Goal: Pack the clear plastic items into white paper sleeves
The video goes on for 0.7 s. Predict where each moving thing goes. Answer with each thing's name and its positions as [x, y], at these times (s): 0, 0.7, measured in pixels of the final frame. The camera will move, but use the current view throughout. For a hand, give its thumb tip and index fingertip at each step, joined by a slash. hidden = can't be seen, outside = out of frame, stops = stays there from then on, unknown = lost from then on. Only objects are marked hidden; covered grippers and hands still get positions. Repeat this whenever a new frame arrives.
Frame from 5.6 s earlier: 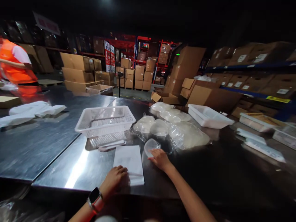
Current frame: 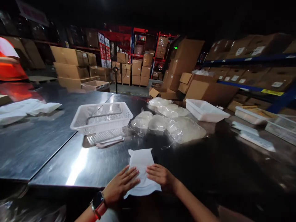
white paper sleeve: [142, 173] [142, 166]
left hand: [128, 184]/[141, 181] [130, 162]/[129, 158]
right hand: [153, 180]/[145, 178] [156, 166]/[154, 174]

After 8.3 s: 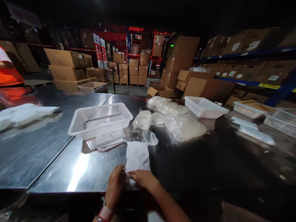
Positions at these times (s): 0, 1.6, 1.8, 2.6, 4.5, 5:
white paper sleeve: [138, 159] [139, 173] [137, 176] [137, 172] [38, 150] outside
clear plastic cup-shaped item: [150, 138] [150, 138] [150, 138] [150, 138] [148, 137] [144, 131]
left hand: [124, 172]/[127, 169] [121, 185]/[124, 180] [111, 185]/[117, 176] [125, 176]/[127, 183] [73, 141]/[77, 138] unknown

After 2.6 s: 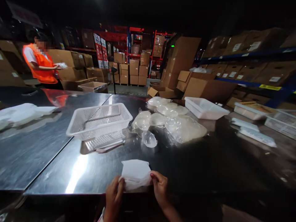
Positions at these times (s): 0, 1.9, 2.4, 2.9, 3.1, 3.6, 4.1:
white paper sleeve: [136, 174] [35, 151] outside stops
clear plastic cup-shaped item: [149, 139] [148, 138] [143, 132] [150, 138] [160, 152] [156, 149] [156, 146]
white paper sleeve: hidden [108, 143] [104, 142] [101, 141] [98, 152] [80, 168] [120, 165]
left hand: [123, 178]/[125, 185] [71, 142]/[75, 139] unknown
right hand: [153, 173]/[147, 176] [147, 144]/[149, 137] [145, 128]/[145, 127] [157, 143]/[153, 143] [165, 163]/[158, 154] [150, 155]/[152, 152] [158, 155]/[153, 153]

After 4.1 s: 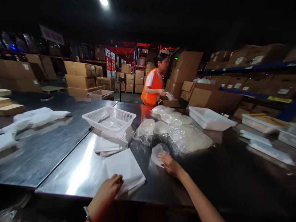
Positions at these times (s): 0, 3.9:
white paper sleeve: [124, 171] [140, 167]
left hand: [118, 185]/[124, 188] [129, 182]/[130, 178]
right hand: [162, 164]/[157, 162] [132, 184]/[134, 185]

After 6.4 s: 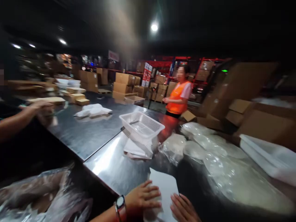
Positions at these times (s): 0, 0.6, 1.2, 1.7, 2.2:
white paper sleeve: [163, 192] [161, 200] [165, 193] [163, 196] [160, 194]
left hand: [155, 211]/[160, 204] [152, 219]/[161, 214] [152, 186]/[153, 188] [149, 183]/[150, 180] [143, 185]/[140, 187]
right hand: [175, 214]/[168, 207] outside/[169, 217] [183, 208]/[177, 210] [179, 202]/[178, 212] [173, 197]/[178, 203]

